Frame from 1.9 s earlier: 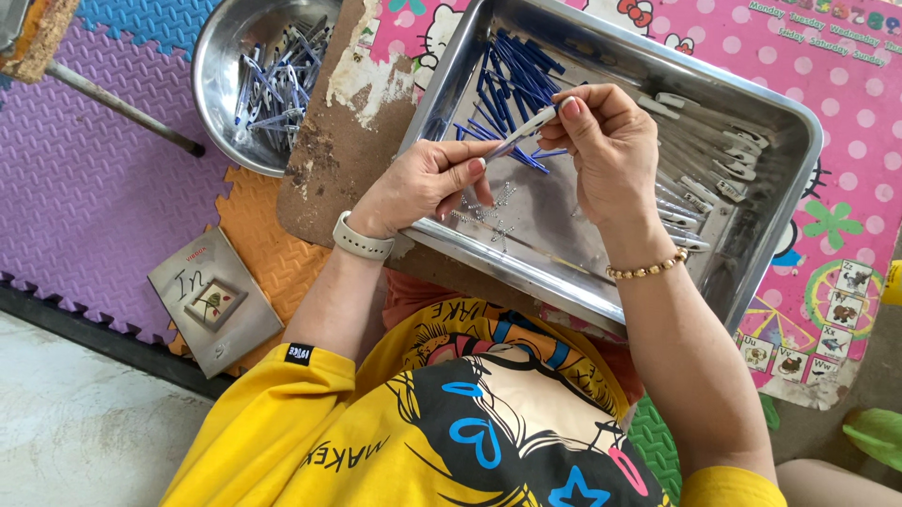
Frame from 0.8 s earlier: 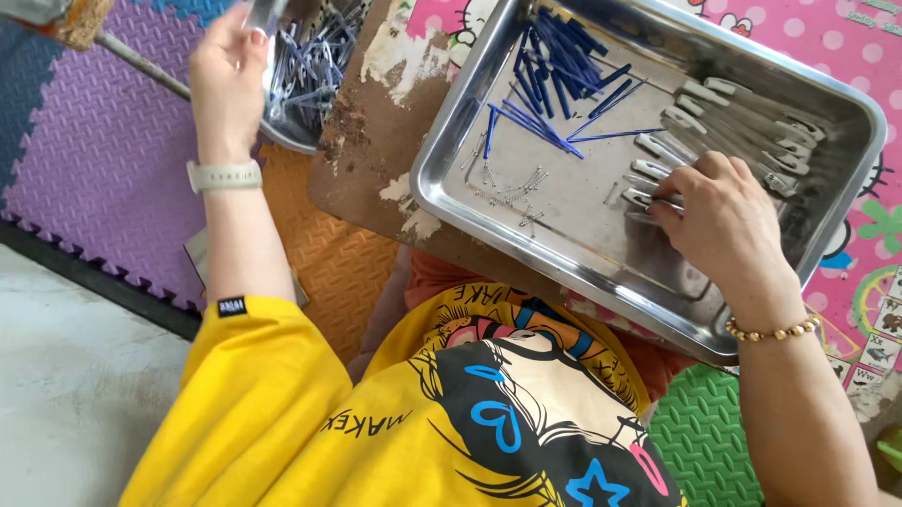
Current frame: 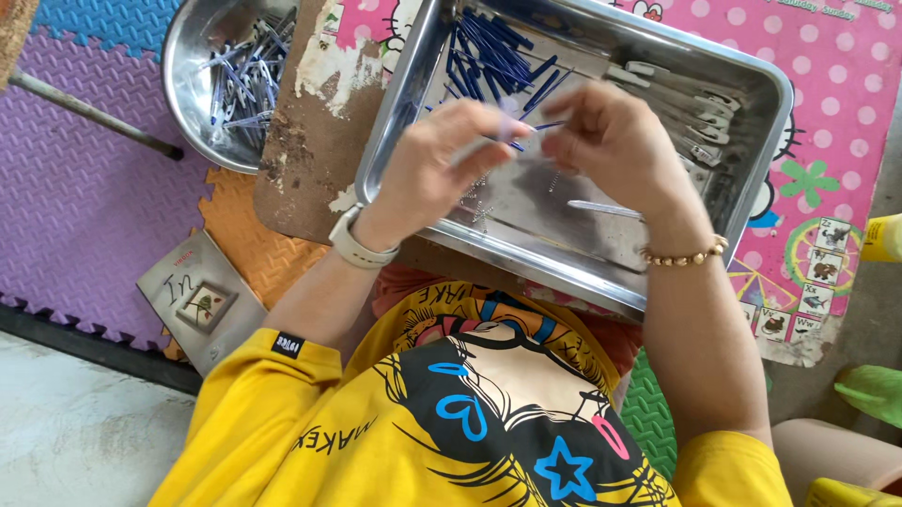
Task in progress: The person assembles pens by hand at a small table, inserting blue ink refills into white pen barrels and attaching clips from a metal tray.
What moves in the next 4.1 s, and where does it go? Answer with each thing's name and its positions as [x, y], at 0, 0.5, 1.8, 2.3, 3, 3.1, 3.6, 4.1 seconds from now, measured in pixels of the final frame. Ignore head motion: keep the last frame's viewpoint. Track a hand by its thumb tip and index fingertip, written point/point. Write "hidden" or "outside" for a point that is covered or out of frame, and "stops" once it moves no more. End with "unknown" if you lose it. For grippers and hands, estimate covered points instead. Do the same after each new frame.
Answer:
white pen barrel: [509, 124] [438, 118] [505, 144] [501, 137] [470, 112] [487, 124] [474, 111] [486, 123]
thin blue ink refill: hidden hidden hidden hidden [521, 120] [541, 66] [543, 105] [559, 103]
left hand: [511, 155]/[525, 131] [443, 118]/[458, 115] [486, 177]/[502, 136] [483, 172]/[495, 132] [467, 149]/[468, 107] [466, 163]/[478, 124] [458, 144]/[467, 112] [467, 149]/[477, 120]
right hand: [553, 146]/[555, 131] [552, 187]/[562, 176] [542, 119]/[546, 105] [525, 124]/[522, 112] [522, 137]/[514, 102] [533, 125]/[543, 76] [590, 107]/[578, 96] [608, 98]/[596, 90]

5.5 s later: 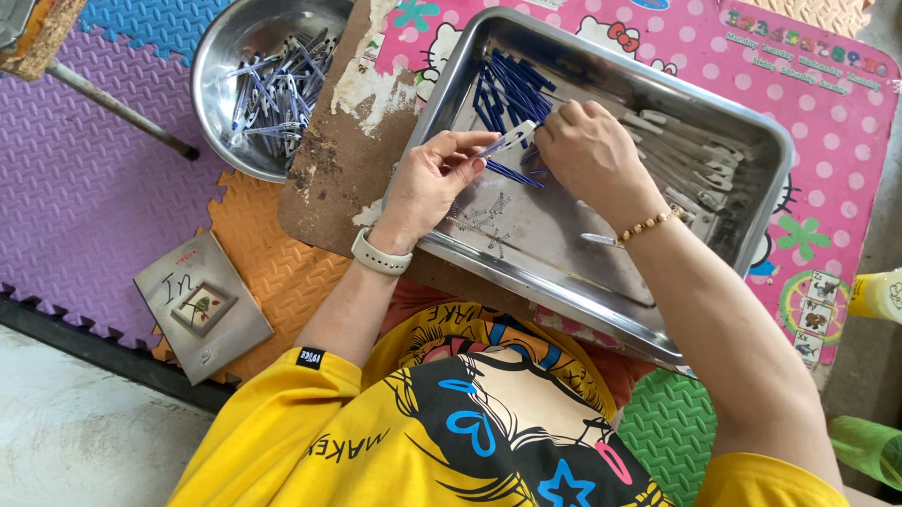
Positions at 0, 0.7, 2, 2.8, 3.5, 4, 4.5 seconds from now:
white pen barrel: [505, 141] [516, 146] [517, 160] stops
left hand: [490, 162]/[499, 134] [502, 165]/[509, 137] [495, 176]/[509, 154] [494, 173]/[506, 156] [498, 176]/[505, 156] [497, 178]/[517, 180] [495, 181]/[515, 178]
right hand: [548, 145]/[552, 144] [558, 141]/[567, 127] [610, 105]/[592, 100] [564, 141]/[571, 128] [559, 140]/[560, 138] stops

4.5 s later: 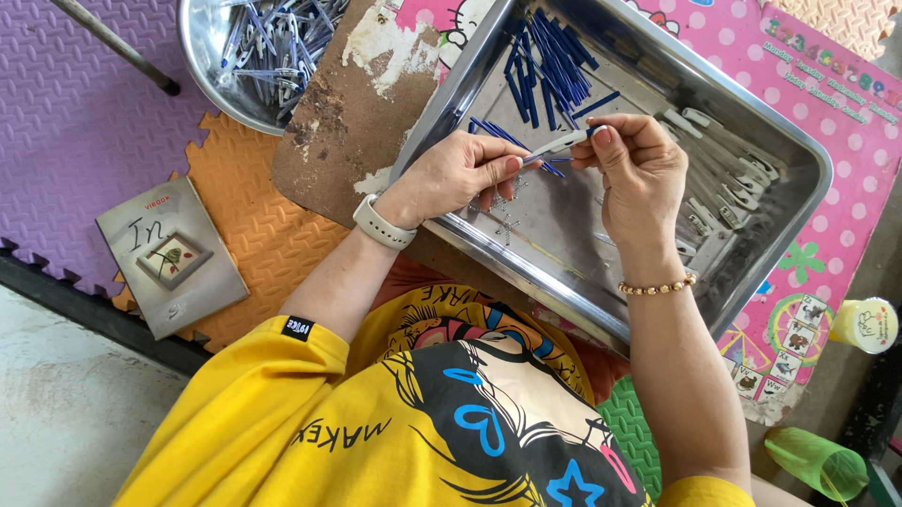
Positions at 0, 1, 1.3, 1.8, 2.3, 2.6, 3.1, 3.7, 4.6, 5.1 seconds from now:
white pen barrel: [552, 146] [554, 154] [553, 154] [563, 149] [328, 13] hidden hidden hidden hidden hidden
white pen barrel: hidden hidden hidden hidden hidden [622, 189] [678, 182] [537, 106] [564, 108] [567, 58]
left hand: [521, 165]/[541, 163] [522, 174]/[541, 169] [522, 173]/[540, 170] [527, 169]/[545, 167] [306, 52]/[320, 46] outside [588, 186]/[601, 135] [521, 147]/[538, 135] [544, 141]/[564, 129] [547, 99]/[562, 91]
right hand: [601, 126]/[596, 123] [597, 134]/[595, 135] [596, 138]/[593, 131] [615, 129]/[609, 123] [633, 196]/[633, 191] [624, 199]/[626, 193] [645, 150]/[671, 105] [589, 155]/[595, 139] [593, 134]/[591, 115] [587, 134]/[586, 114]

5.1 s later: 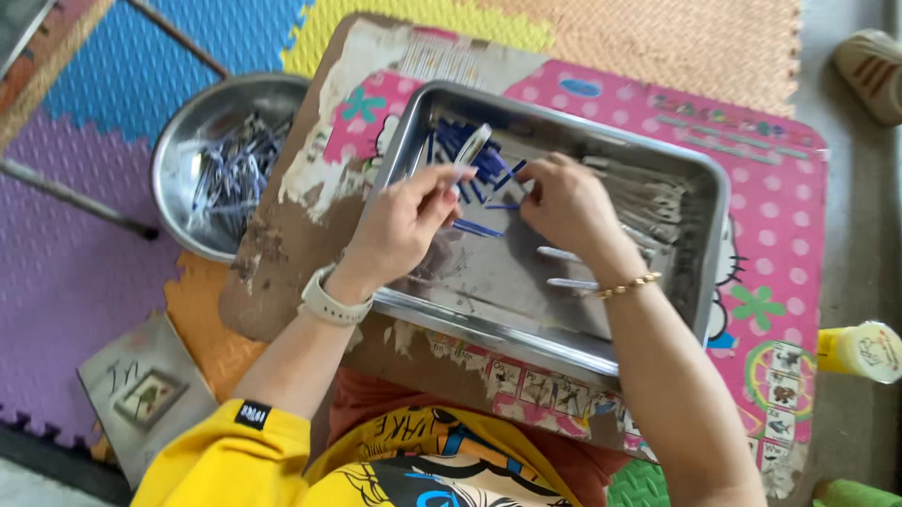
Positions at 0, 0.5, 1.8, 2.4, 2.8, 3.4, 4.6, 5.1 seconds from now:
white pen barrel: [467, 155] [480, 93] [475, 124] [487, 147] stops
thin blue ink refill: hidden [517, 174] [517, 174] [517, 174] [517, 174] [517, 174] [571, 130] [590, 124]
left hand: [455, 196]/[471, 184] [460, 122]/[475, 108] [448, 140]/[472, 118] [461, 154]/[487, 136] [466, 158]/[489, 137] [467, 153]/[484, 128] [468, 160]/[484, 141] [469, 161]/[485, 142]
right hand: [527, 201]/[521, 182] [472, 309]/[453, 266] [494, 214]/[483, 196] [533, 147]/[527, 135] [532, 150]/[531, 144] [562, 156]/[557, 147] [562, 136]/[562, 127] [578, 126]/[641, 80]

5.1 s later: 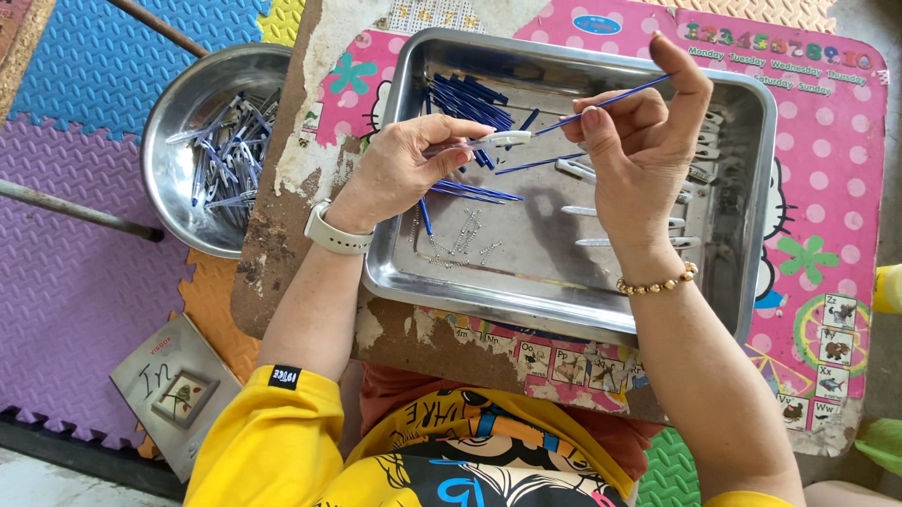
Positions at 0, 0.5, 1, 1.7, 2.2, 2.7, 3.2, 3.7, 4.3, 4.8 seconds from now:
white pen barrel: [496, 139] [490, 138] [485, 133] [473, 109] [479, 122] [466, 118] [484, 145] stops
blue pen plunger: hidden hidden hidden hidden hidden [506, 150] [525, 139] [546, 126] [541, 128] [526, 136]
left hand: [475, 155]/[489, 132] [469, 153]/[487, 123] [467, 154]/[480, 134] [450, 129]/[468, 111] [457, 139]/[474, 124] [461, 139]/[470, 117] [474, 161]/[480, 149] [474, 164]/[485, 143] [472, 159]/[484, 145] [474, 156]/[484, 142]
right hand: [588, 107]/[655, 50] [524, 160]/[510, 107] [585, 163]/[581, 156] [479, 190]/[473, 158] [510, 170]/[494, 153] [521, 177]/[513, 146] [488, 181]/[489, 158] [557, 122]/[573, 101] [552, 127]/[564, 111] [539, 131]/[541, 126]

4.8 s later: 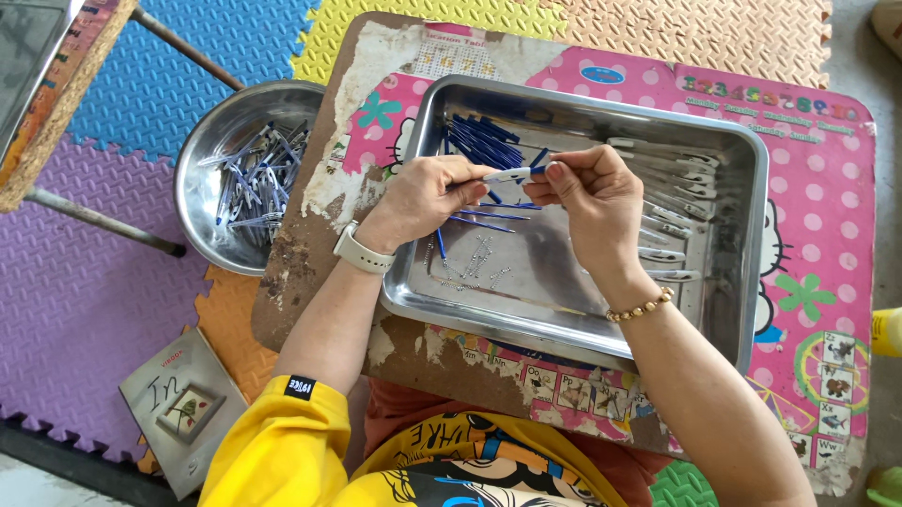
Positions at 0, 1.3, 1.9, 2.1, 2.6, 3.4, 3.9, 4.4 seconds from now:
white pen barrel: [505, 175] [521, 170] [522, 171] [524, 169] [495, 206] [286, 103] hidden hidden
white pen barrel: hidden hidden hidden hidden [648, 251] [574, 203] [568, 179] [525, 167]
blue pen plunger: [540, 169] [558, 161] hidden hidden hidden hidden hidden hidden
left hand: [491, 185]/[501, 173] [483, 178]/[505, 172] [486, 182]/[508, 174] [484, 179]/[507, 173] [491, 207]/[505, 204] [259, 127]/[274, 113] [374, 130]/[377, 138] [537, 187]/[541, 163]
right hand: [552, 165]/[554, 161] [566, 158]/[563, 152] [561, 159]/[557, 156] [568, 158]/[565, 156] [507, 213]/[509, 201] [592, 211]/[597, 208] [587, 201]/[594, 200] [546, 177]/[540, 169]

